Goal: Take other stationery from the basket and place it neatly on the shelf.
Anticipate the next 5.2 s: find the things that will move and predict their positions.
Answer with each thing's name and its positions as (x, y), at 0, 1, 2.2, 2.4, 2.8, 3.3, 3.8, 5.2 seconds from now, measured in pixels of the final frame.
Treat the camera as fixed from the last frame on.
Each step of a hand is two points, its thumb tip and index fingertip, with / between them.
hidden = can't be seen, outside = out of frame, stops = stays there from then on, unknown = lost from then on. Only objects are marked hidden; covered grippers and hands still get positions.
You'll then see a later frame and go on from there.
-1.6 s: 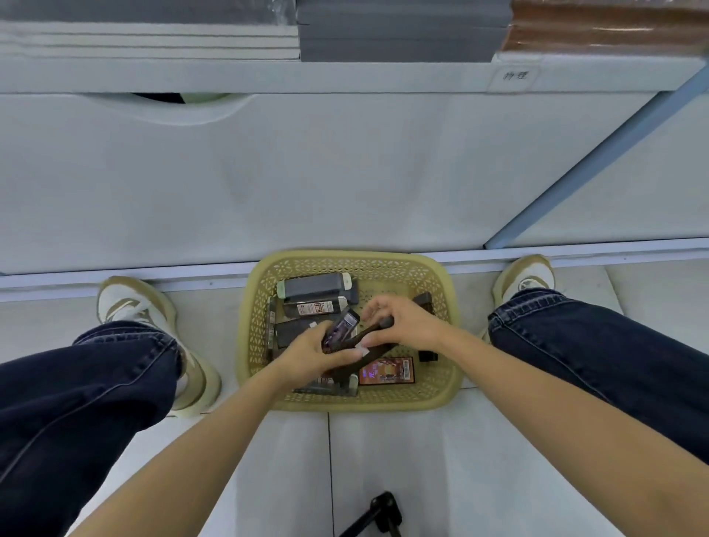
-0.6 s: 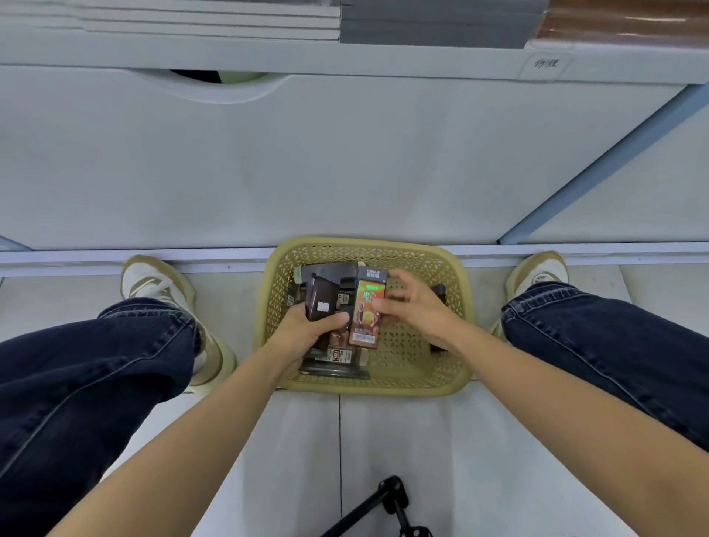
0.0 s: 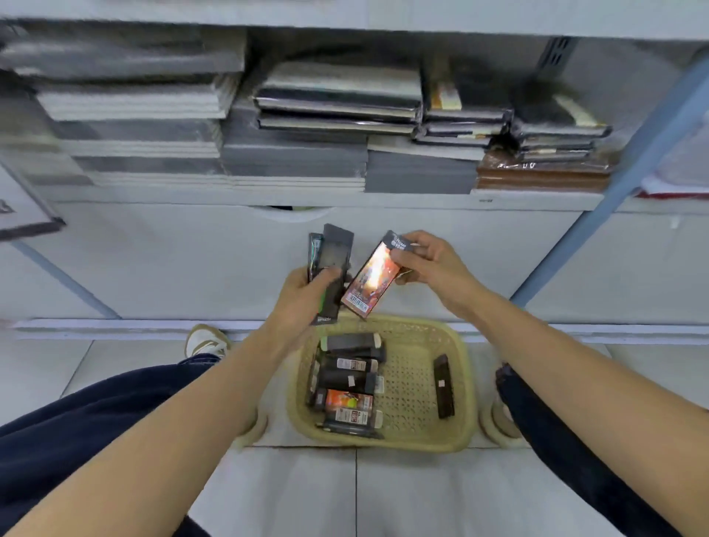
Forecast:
purple holographic lead case: (315, 260) outside outside outside outside outside outside outside
brown holographic lead case: (332, 269) outside outside outside outside outside outside hidden
orange holographic lead case: (376, 275) outside outside outside outside stops
left hand: (337, 270)/(343, 277) outside outside outside outside outside outside outside
right hand: (392, 255)/(390, 247) outside outside outside outside outside outside outside

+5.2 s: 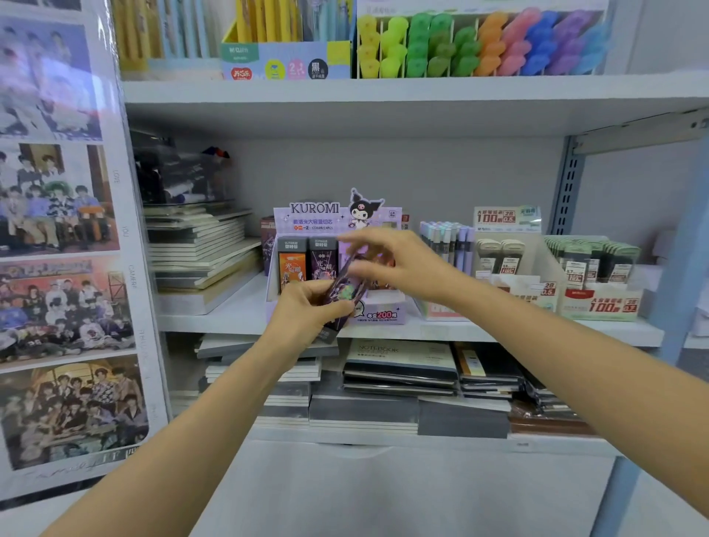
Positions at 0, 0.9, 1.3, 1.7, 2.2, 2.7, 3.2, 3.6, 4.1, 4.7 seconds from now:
purple holographic lead case: (346, 292) (405, 251) (387, 265) (383, 263) (387, 264) (388, 263) (385, 264) (382, 268) (382, 268) (376, 271)
left hand: (353, 305)/(356, 293) (373, 320)/(364, 282) (359, 343)/(371, 299) (358, 344)/(371, 298) (358, 346)/(369, 300) (351, 342)/(367, 300) (344, 344)/(363, 304) (344, 346)/(362, 305) (353, 343)/(367, 300) outside
right hand: (350, 264)/(339, 242) (417, 230)/(417, 217) (395, 250)/(391, 238) (385, 239)/(376, 229) (387, 241)/(382, 229) (388, 240)/(379, 229) (385, 239)/(375, 227) (379, 244)/(369, 230) (375, 259)/(374, 231) outside

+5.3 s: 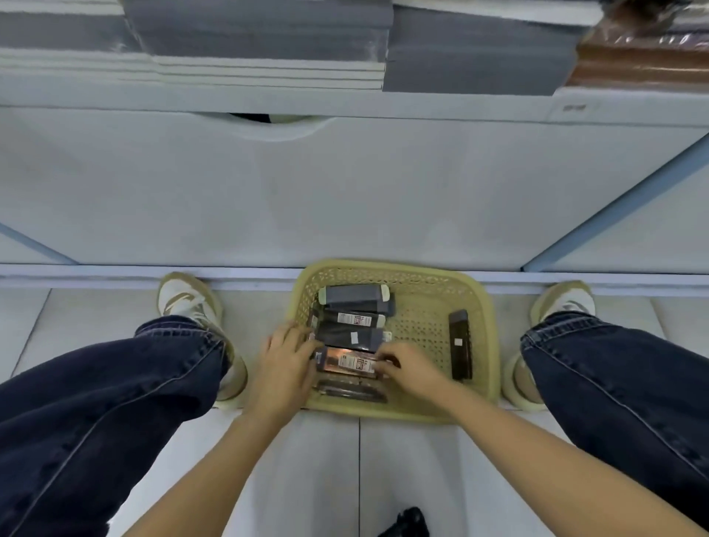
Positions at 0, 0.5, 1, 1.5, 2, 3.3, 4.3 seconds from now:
white-capped lead tube: (357, 362) (302, 310) (297, 313) (299, 312) (305, 303) (339, 327) hidden
black holographic lead case: hidden hidden (347, 311) (355, 319) (369, 302) (377, 309) hidden
dark maroon holographic lead case: hidden hidden (356, 299) (356, 299) (365, 315) (350, 386) hidden
white-capped lead tube: (354, 319) (354, 319) (364, 355) (361, 362) (361, 362) (361, 362) hidden
left hand: (310, 365)/(317, 347) (306, 315)/(309, 320) (303, 315)/(304, 325) (304, 314)/(307, 320) (308, 305)/(311, 312) (371, 330)/(370, 313) unknown
right hand: (372, 364)/(371, 365) (367, 312)/(368, 287) (376, 366)/(367, 343) (364, 336)/(374, 300) (378, 324)/(383, 307) (373, 268)/(378, 268) unknown

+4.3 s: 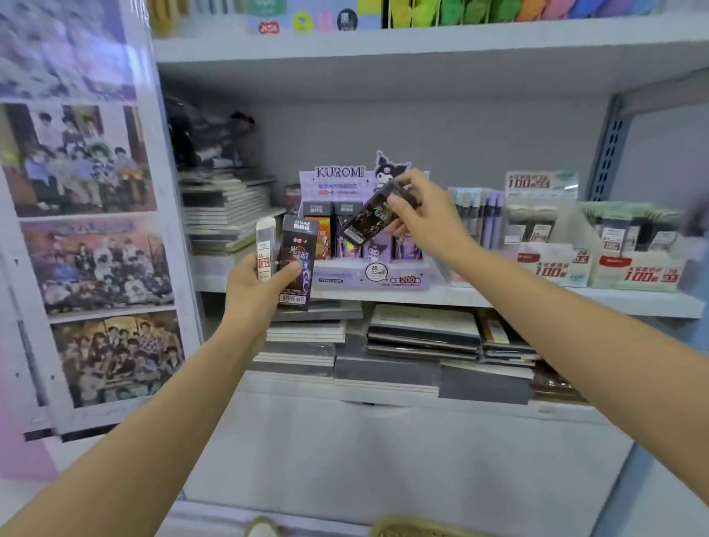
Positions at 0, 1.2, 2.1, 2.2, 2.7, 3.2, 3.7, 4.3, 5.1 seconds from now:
white-capped lead tube: (265, 250) (274, 244) (257, 248) (262, 251) (275, 251) (284, 251) (290, 243) (551, 204) (571, 228)
black holographic lead case: (376, 215) (352, 229) (354, 237) stops
dark maroon holographic lead case: (296, 260) (304, 256) (342, 210) (338, 211) (322, 230) stops
left hand: (301, 265)/(296, 255) (306, 257)/(300, 247) (275, 245)/(273, 261) (268, 256)/(274, 255) (290, 275)/(282, 251) (299, 276)/(294, 252) (302, 267)/(297, 245) (483, 273)/(490, 243) (502, 288)/(519, 236)
right hand: (393, 199)/(391, 192) (349, 208)/(350, 192) (357, 194)/(358, 181) (350, 196)/(350, 183) (322, 212)/(316, 200) (322, 218)/(312, 199) (323, 214)/(322, 184) (569, 180)/(565, 175) (569, 218)/(568, 206)

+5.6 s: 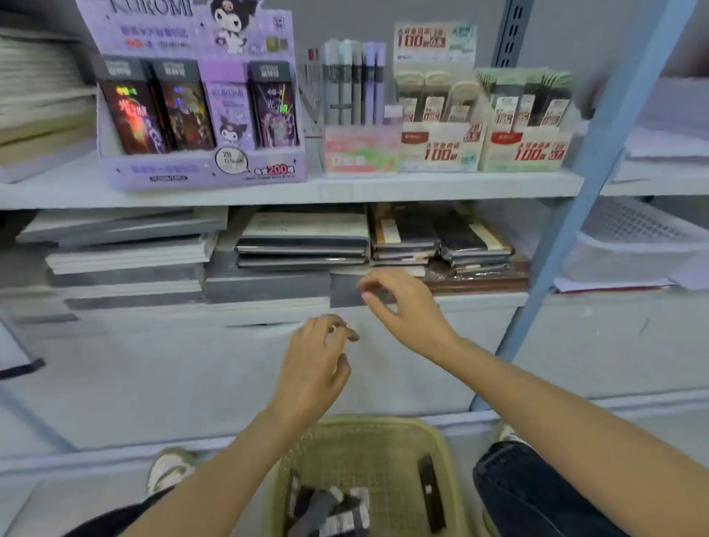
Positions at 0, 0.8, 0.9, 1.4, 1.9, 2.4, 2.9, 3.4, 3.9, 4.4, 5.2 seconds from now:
dark purple holographic lead case: hidden (354, 532) (352, 521) (355, 533) (330, 512) (353, 434) (350, 394) (316, 358) (251, 180) (186, 89) (181, 102)
white-capped lead tube: (341, 523) (346, 513) (353, 506) (358, 501) (339, 470) (322, 431) (319, 410) (258, 389) (12, 237) outside outside
white-capped lead tube: hidden hidden hidden hidden hidden (315, 437) (307, 400) (254, 367) (120, 227) (41, 145) (78, 162)
left hand: (335, 359)/(348, 341) (297, 510)/(296, 481) (300, 504)/(300, 480) (367, 519)/(370, 507) (350, 480)/(349, 464) (326, 433)/(333, 426) (329, 408)/(327, 401) (283, 370)/(280, 366) (175, 236)/(168, 219) (114, 148)/(106, 134) (137, 169)/(139, 161)
right hand: (366, 294)/(359, 288) (354, 515)/(355, 509) (362, 505)/(362, 506) (358, 497)/(352, 495) (354, 457)/(351, 450) (369, 407)/(360, 406) (356, 357)/(352, 358) (322, 332)/(316, 304) (274, 150)/(267, 132) (186, 59)/(180, 40) (169, 61)/(144, 23)

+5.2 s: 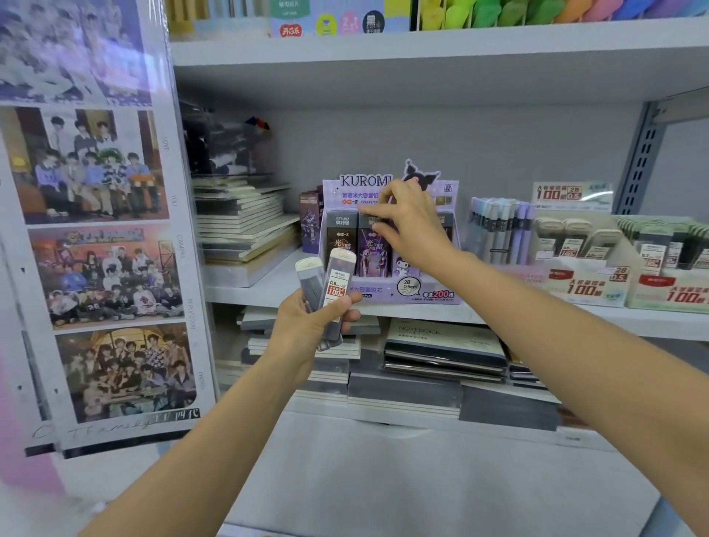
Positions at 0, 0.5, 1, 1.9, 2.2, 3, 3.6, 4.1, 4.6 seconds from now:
white-capped lead tube: (337, 288) (387, 311) (490, 326) (676, 202) (635, 211) (614, 244) hidden hidden hidden
white-capped lead tube: (312, 288) (364, 302) (442, 324) (661, 194) (620, 207) hidden hidden hidden hidden
left hand: (350, 296)/(345, 287) (362, 286)/(398, 300) (444, 309)/(443, 303) (572, 310)/(594, 253) (570, 303)/(584, 248) (561, 315)/(579, 272) outside outside outside
right hand: (373, 221)/(362, 198) (391, 278)/(386, 280) (483, 288)/(468, 272) (697, 170)/(684, 175) (639, 194)/(633, 198) (612, 228)/(609, 215) outside outside outside

